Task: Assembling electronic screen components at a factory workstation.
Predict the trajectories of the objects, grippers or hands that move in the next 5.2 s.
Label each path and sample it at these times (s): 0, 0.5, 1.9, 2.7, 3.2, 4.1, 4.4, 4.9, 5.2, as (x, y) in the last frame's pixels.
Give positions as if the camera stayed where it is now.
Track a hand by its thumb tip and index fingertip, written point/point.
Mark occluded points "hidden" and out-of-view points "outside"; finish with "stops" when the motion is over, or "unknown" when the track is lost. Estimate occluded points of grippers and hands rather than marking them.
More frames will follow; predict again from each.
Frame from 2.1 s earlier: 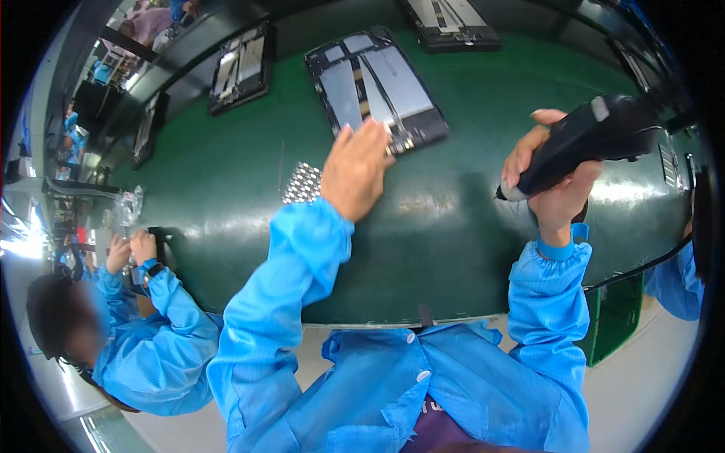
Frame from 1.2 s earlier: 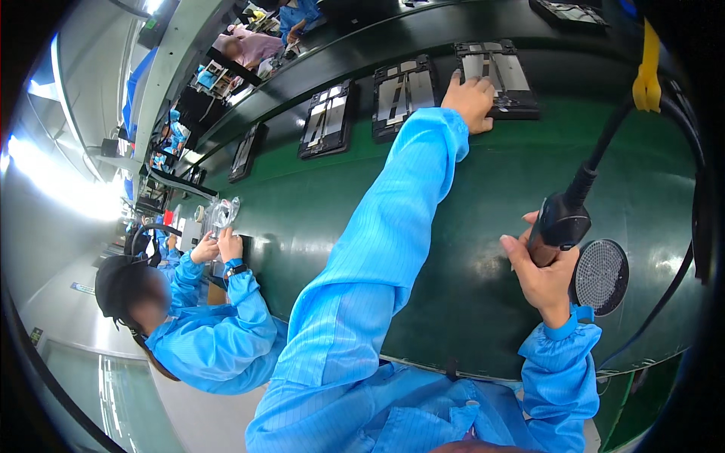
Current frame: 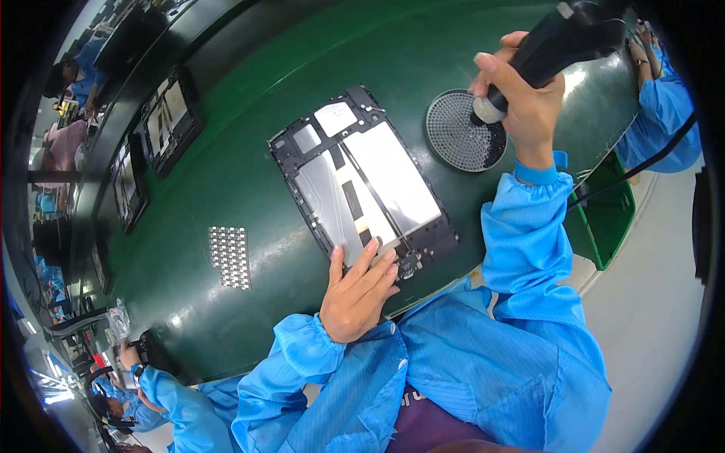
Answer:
black electric screwdriver: (549, 51) (527, 37) (354, 84) (269, 106) (269, 116) (234, 135) (449, 55) (491, 51) (484, 58)
sheet of small circuit boards: (229, 257) (229, 257) (229, 257) (229, 257) (229, 257) (271, 240) (263, 247) (247, 245) (247, 245)
left hand: (388, 295)/(391, 270) (307, 182)/(274, 144) (311, 178)/(308, 177) (311, 179)/(308, 178) (289, 207)/(277, 202) (258, 242)/(236, 235) (243, 242)/(234, 237) (282, 237)/(273, 243) (272, 235)/(266, 236)
right hand: (485, 61)/(500, 39) (461, 49)/(479, 32) (295, 144)/(287, 80) (234, 162)/(239, 128) (239, 183)/(237, 153) (224, 161)/(231, 166) (554, 49)/(367, 25) (575, 93)/(495, 40) (569, 94)/(487, 48)

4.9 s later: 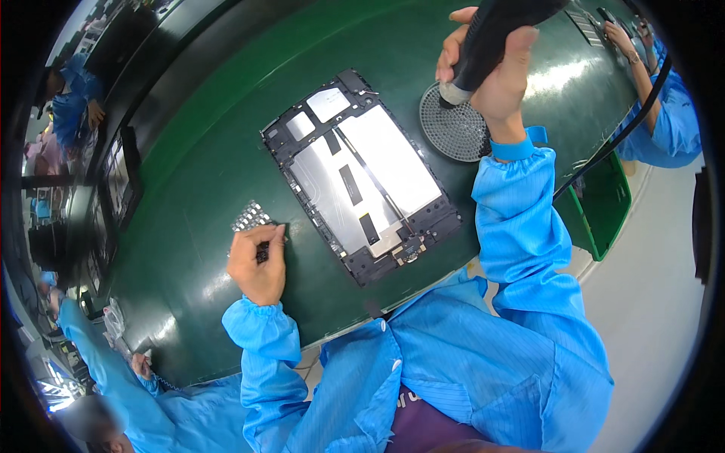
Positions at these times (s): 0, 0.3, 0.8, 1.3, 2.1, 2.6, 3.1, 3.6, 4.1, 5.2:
black electric screwdriver: (489, 40) (482, 46) (527, 41) (243, 115) (251, 105) (252, 145) (232, 168) (511, 21) (500, 28) (521, 36)
black and silver tablet screen assembly: (359, 178) (359, 178) (359, 178) (359, 178) (359, 178) (359, 178) (359, 178) (351, 169) (222, 60) (208, 69)
round perforated screw tray: (457, 121) (457, 121) (457, 121) (457, 121) (457, 121) (457, 121) (457, 121) (457, 121) (457, 121) (427, 133)
left hand: (280, 229)/(271, 235) (270, 227)/(264, 228) (350, 245)/(345, 240) (314, 227)/(311, 223) (297, 232)/(308, 224) (297, 230)/(306, 221) (296, 229)/(304, 217) (403, 268)/(398, 243) (214, 115)/(199, 105) (434, 174)/(427, 81)
right hand: (572, 81)/(493, 28) (566, 83)/(485, 36) (613, 76)/outside (352, 68)/(211, 123) (294, 75)/(226, 117) (233, 100)/(222, 115) (217, 132)/(206, 127) (625, 24)/outside (470, 28)/(488, 16) (486, 28)/(509, 22)

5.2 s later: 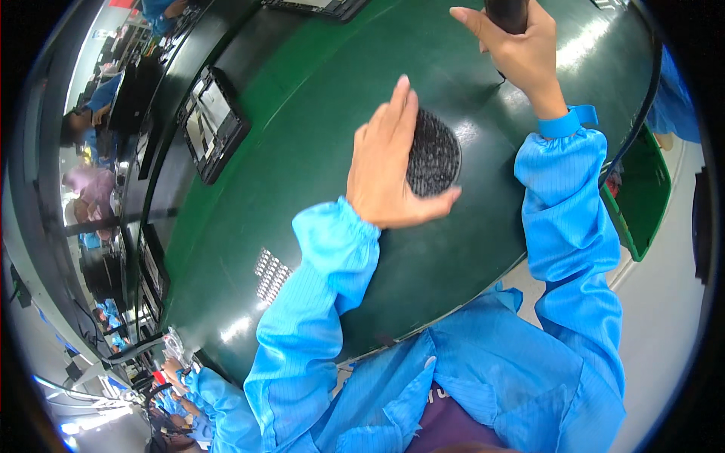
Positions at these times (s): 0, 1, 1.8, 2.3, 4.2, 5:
black electric screwdriver: (506, 14) outside outside outside hidden (507, 19)
black and silver tablet screen assembly: (317, 6) (317, 6) (317, 6) outside (378, 163) (383, 170)
round perforated screw tray: (424, 153) (400, 55) (491, 141) stops
left hand: (444, 192)/(415, 94) (435, 75)/(368, 15) (418, 93)/(411, 100) (338, 27)/(289, 5) (432, 245)/(420, 221) (345, 234)/(335, 226)
right hand: (463, 15)/outside (457, 6)/outside outside outside unknown

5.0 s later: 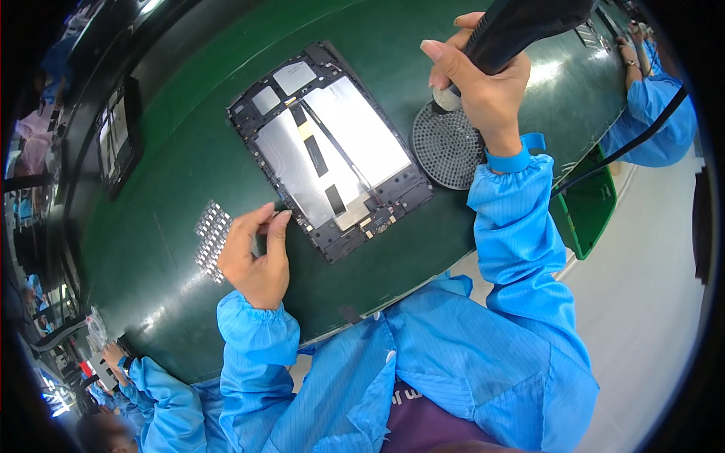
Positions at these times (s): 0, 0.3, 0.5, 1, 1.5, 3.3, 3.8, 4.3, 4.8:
black electric screwdriver: (510, 32) (520, 35) (527, 48) (325, 22) (216, 59) (183, 117) (203, 93) (214, 92) (204, 82)
left hand: (284, 215)/(273, 205) (260, 196)/(257, 190) (269, 182)/(269, 179) (268, 144)/(263, 142) (268, 152)/(272, 151) (263, 151)/(264, 162) (229, 452)/(240, 449) (234, 446)/outside (207, 240)/(188, 229)
right hand: (432, 49)/(453, 23) (443, 44)/(464, 18) (455, 38)/(481, 2) (251, 80)/(258, 8) (178, 121)/(190, 63) (185, 165)/(182, 109) (191, 154)/(178, 107) (194, 154)/(182, 112) (180, 167)/(171, 129)

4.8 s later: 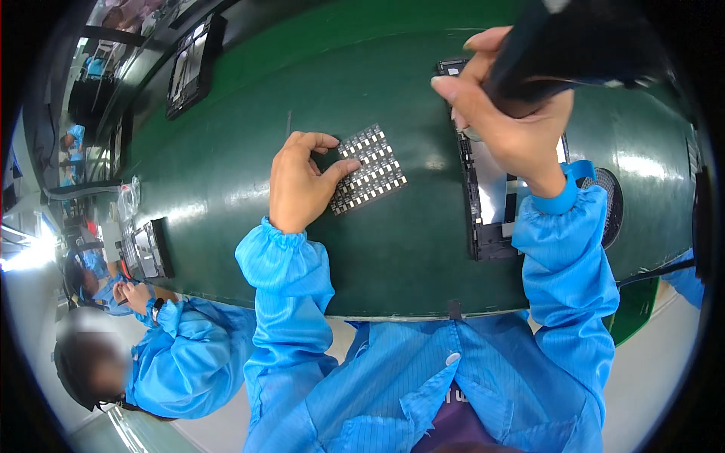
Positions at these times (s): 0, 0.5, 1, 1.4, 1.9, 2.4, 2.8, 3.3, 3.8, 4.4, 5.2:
black electric screwdriver: (555, 51) hidden (677, 178) (669, 171) (690, 194) (510, 13) (499, 7) (498, 14) (462, 31) (497, 11) (489, 15)
sheet of small circuit boards: (367, 170) (369, 180) (356, 159) stops
left hand: (349, 165)/(332, 143) (354, 163)/(348, 152) (402, 158)/(409, 146) (395, 157)/(404, 143) (426, 170)/(432, 161) (400, 162)/(414, 145) (409, 159)/(419, 146) (425, 157)/(422, 137) (429, 158)/(422, 148) (417, 149)/(416, 135) (398, 151)/(412, 133)
right hand: (446, 84)/(470, 44) (640, 125)/(657, 95) (640, 148)/(658, 140) (630, 145)/(646, 138) (655, 154)/(669, 129) (422, 58)/(442, 5) (419, 48)/(434, 9) (415, 55)/(431, 8) (381, 90)/(390, 29) (411, 50)/outside (413, 55)/(427, 19)

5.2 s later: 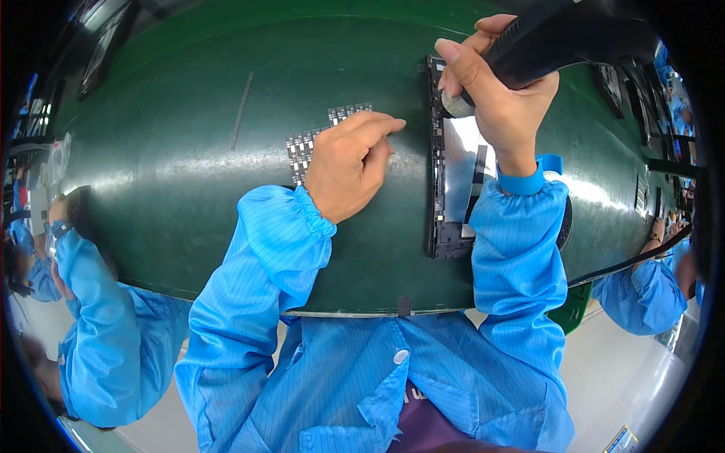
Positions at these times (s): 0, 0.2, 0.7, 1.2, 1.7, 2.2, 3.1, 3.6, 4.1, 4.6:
black electric screwdriver: (538, 43) (535, 43) (506, 65) (530, 69) (547, 64) (635, 100) (565, 68) (526, 28) (528, 12) (540, 6)
black and silver tablet screen assembly: (469, 159) (469, 159) (469, 159) (469, 159) (469, 159) (474, 149) outside stops
thin dark strip: (241, 111) (241, 111) (241, 111) (241, 111) (241, 111) (241, 111) (258, 100) (258, 120) (547, 310) hidden
right hand: (446, 47)/(472, 20) (440, 48)/(467, 17) (504, 45)/(496, 8) (452, 46)/(486, 19) (469, 40)/(499, 16) (597, 52)/(616, 43) (509, 51)/(528, 42) (498, 50)/(518, 41) (504, 35)/(518, 26) (523, 40)/(534, 30)

